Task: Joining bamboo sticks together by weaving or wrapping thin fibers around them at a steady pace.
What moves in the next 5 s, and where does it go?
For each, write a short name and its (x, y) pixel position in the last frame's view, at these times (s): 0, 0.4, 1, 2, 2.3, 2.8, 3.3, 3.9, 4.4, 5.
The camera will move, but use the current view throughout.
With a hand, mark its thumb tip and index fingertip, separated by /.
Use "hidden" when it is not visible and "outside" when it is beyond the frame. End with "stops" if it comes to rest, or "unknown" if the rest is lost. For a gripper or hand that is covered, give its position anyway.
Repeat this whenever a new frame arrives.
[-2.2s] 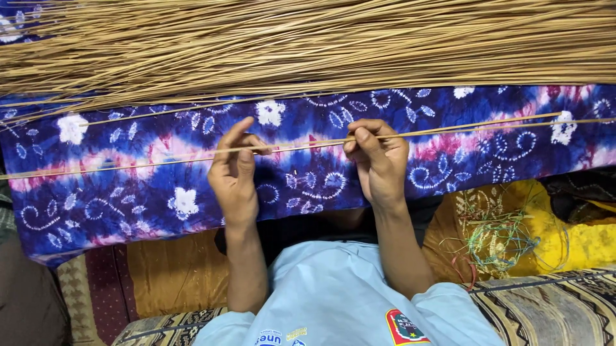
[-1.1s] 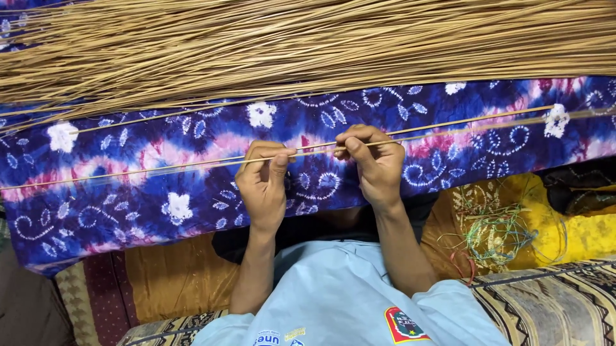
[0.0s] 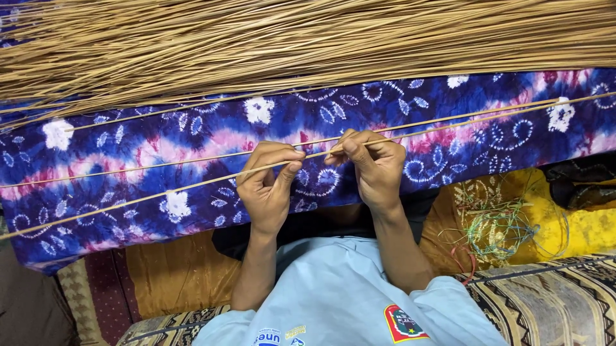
left hand: (301, 160)/(302, 155) (305, 164)/(306, 162) (307, 168)/(298, 151) (308, 150)/(309, 147) (308, 152)/(310, 148) (302, 153)/(305, 153) (305, 149)/(313, 153) (318, 153)/(314, 137) (312, 152)/(318, 146) (322, 153)/(322, 146)

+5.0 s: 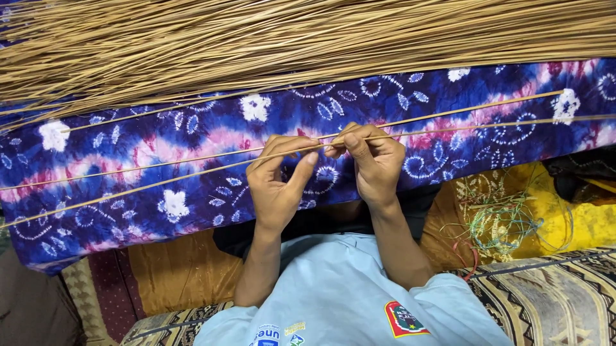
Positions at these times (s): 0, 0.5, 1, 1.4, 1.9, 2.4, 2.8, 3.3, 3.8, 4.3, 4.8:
left hand: (317, 150)/(318, 143) (304, 148)/(311, 147) (305, 151)/(312, 148) (300, 148)/(307, 149) (303, 150)/(310, 148) (298, 150)/(306, 147) (295, 150)/(302, 147) (280, 145)/(292, 145) (286, 143)/(295, 144) (287, 146)/(298, 144) (293, 155)/(304, 152)
right hand: (345, 136)/(336, 148) (341, 141)/(331, 152) (335, 155)/(323, 157) (321, 153)/(319, 151) (337, 150)/(329, 146) (341, 149)/(335, 144) (339, 144)/(335, 143) (340, 150)/(338, 157) (329, 142)/(325, 130) (324, 148)/(319, 149) (327, 147)/(324, 161)

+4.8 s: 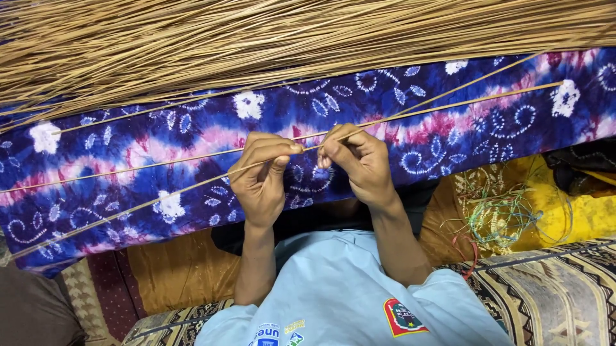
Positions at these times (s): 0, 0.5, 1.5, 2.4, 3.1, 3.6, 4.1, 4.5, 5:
long thin bamboo stick: (304, 150) (305, 148) (296, 138) (297, 139) (305, 139) (306, 142) (305, 140) (305, 155) (305, 149)
left hand: (288, 153)/(299, 149) (280, 153)/(293, 151) (225, 139)/(236, 136) (227, 144)/(239, 141) (243, 145)/(271, 148) (264, 143)/(286, 146) (273, 143)/(284, 138) (284, 168)/(297, 164) (299, 152)/(292, 153)
right hand: (323, 143)/(320, 159) (323, 154)/(327, 126) (424, 101)/(412, 102) (423, 103)/(412, 106) (343, 134)/(333, 123) (361, 129)/(351, 118) (371, 125)/(362, 119) (379, 124)/(367, 121) (369, 133)/(358, 129)

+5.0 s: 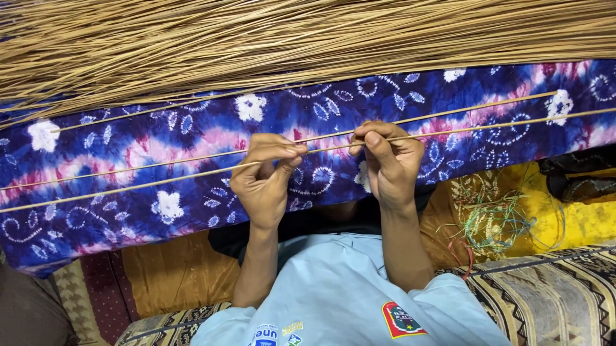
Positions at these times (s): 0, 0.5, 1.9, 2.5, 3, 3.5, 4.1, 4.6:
long thin bamboo stick: (308, 152) (304, 150) (304, 153) (307, 151) (307, 145) (293, 147) (270, 155) (255, 162)
left hand: (302, 155)/(296, 156) (300, 157)/(298, 150) (290, 149)/(291, 150) (254, 158)/(271, 153) (267, 148)/(286, 148) (281, 144)/(299, 148) (287, 148)/(302, 150) (290, 153)/(306, 150)
right hand: (370, 137)/(360, 133) (365, 149)/(355, 149) (361, 146)/(349, 152) (370, 135)/(356, 143) (376, 125)/(361, 110) (365, 127)/(351, 126) (381, 125)/(358, 128) (395, 124)/(364, 134)

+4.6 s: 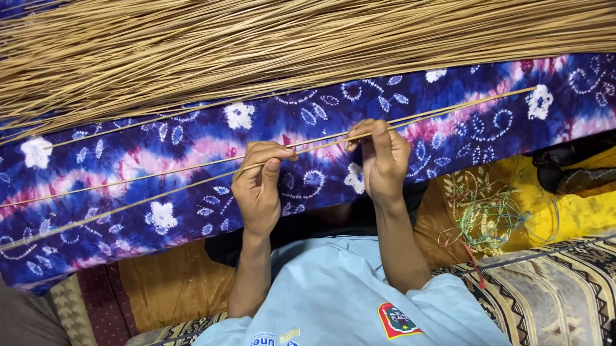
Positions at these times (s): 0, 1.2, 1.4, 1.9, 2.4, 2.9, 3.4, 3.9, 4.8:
long thin bamboo stick: (245, 168) (249, 157) (249, 157) (245, 161) (240, 161) (232, 170) stops
left hand: (279, 157)/(295, 154) (259, 151)/(269, 151) (254, 150)/(264, 151) (252, 155)/(261, 152) (245, 154)/(255, 150) (279, 159)/(277, 157) (277, 157)/(276, 155) stops
right hand: (381, 125)/(351, 136) (367, 139)/(364, 136) (372, 147)/(364, 137) (381, 140)/(358, 135) (356, 145)/(347, 140) (374, 143)/(362, 142) (363, 147)/(359, 141) (356, 152)/(355, 145) (351, 151)/(349, 144)

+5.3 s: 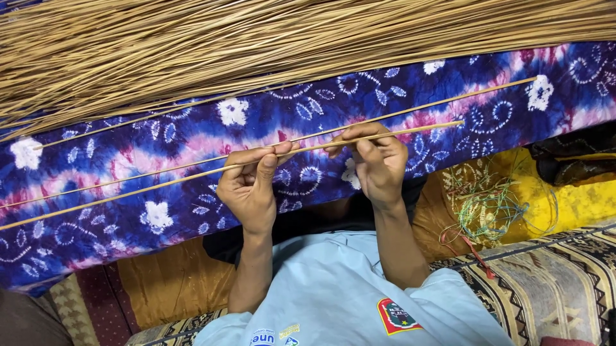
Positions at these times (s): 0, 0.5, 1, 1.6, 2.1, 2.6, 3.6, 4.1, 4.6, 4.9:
long thin bamboo stick: (221, 169) (214, 171) (212, 177) (215, 169) (220, 167) (218, 171) (213, 170) stops
left hand: (270, 153)/(269, 152) (275, 153)/(272, 152) (284, 154)/(279, 156) (273, 154)/(271, 154) (269, 158)/(268, 159) (271, 158)/(268, 158) (259, 157)/(258, 158) (260, 157)/(259, 158) (261, 158)/(260, 159) (247, 157)/(249, 158)
right hand: (359, 140)/(346, 136) (377, 130)/(353, 128) (335, 152)/(335, 147) (347, 152)/(347, 129) (349, 150)/(340, 152) (352, 156)/(345, 139) (370, 140)/(363, 145) (371, 144)/(360, 138) (383, 132)/(377, 138) (384, 132)/(400, 113)

